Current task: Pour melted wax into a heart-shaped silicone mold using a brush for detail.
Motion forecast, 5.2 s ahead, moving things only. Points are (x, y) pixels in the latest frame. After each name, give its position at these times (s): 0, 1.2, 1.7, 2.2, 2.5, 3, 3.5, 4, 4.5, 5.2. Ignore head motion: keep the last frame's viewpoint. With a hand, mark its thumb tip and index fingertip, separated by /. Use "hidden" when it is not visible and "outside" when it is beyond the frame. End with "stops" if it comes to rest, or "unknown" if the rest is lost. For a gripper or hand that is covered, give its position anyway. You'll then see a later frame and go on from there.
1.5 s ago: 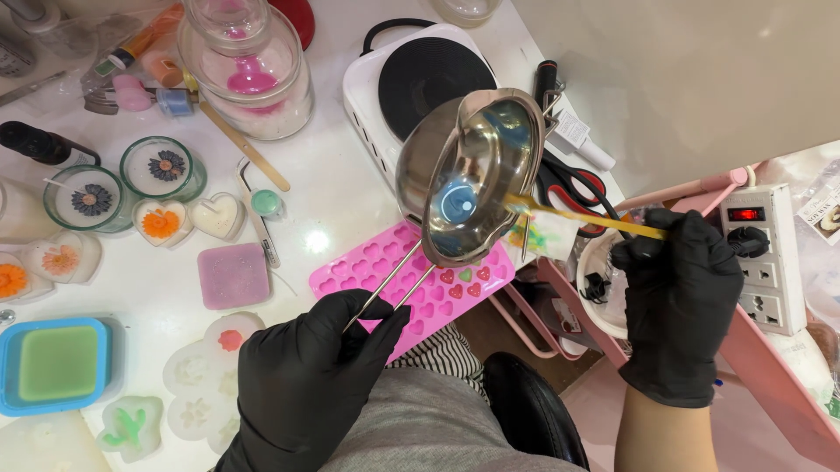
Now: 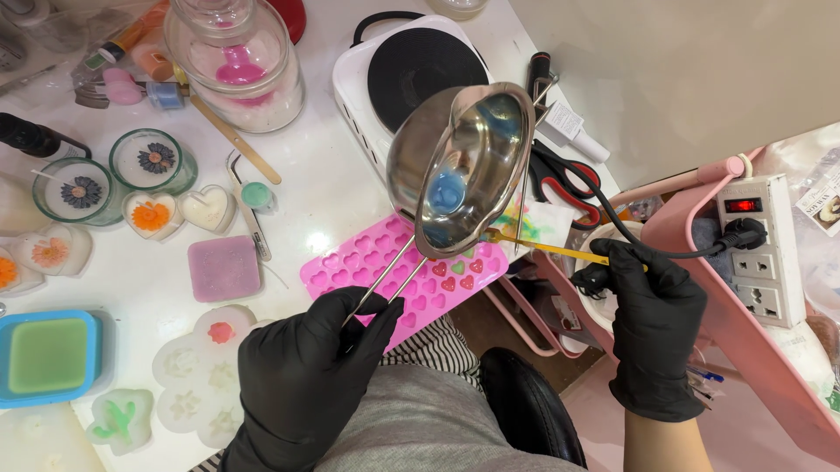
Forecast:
stainless steel melting pot: (461, 170) (480, 184) (480, 184) (483, 186) (486, 187) (489, 188) (493, 186) (493, 186) (497, 186) (510, 190)
yellow paintbrush: (562, 252) (569, 257) (577, 261) (591, 249) (591, 246) (592, 245) (591, 245) (589, 245) (591, 245) (598, 247)
left hand: (391, 311)/(367, 298) (406, 309)/(385, 301) (405, 309)/(382, 302) (405, 309)/(384, 307) (405, 310)/(386, 306) (408, 312)/(390, 302) (408, 314)/(391, 301) (405, 317)/(391, 298) (401, 320)/(392, 300) (393, 326)/(398, 295)
right hand: (616, 256)/(606, 240) (618, 265)/(614, 249) (629, 272)/(628, 253) (650, 265)/(645, 251) (648, 262)/(640, 254) (644, 261)/(638, 250) (640, 261)/(638, 242) (641, 259)/(639, 241) (639, 260)/(638, 245) (643, 262)/(641, 250)

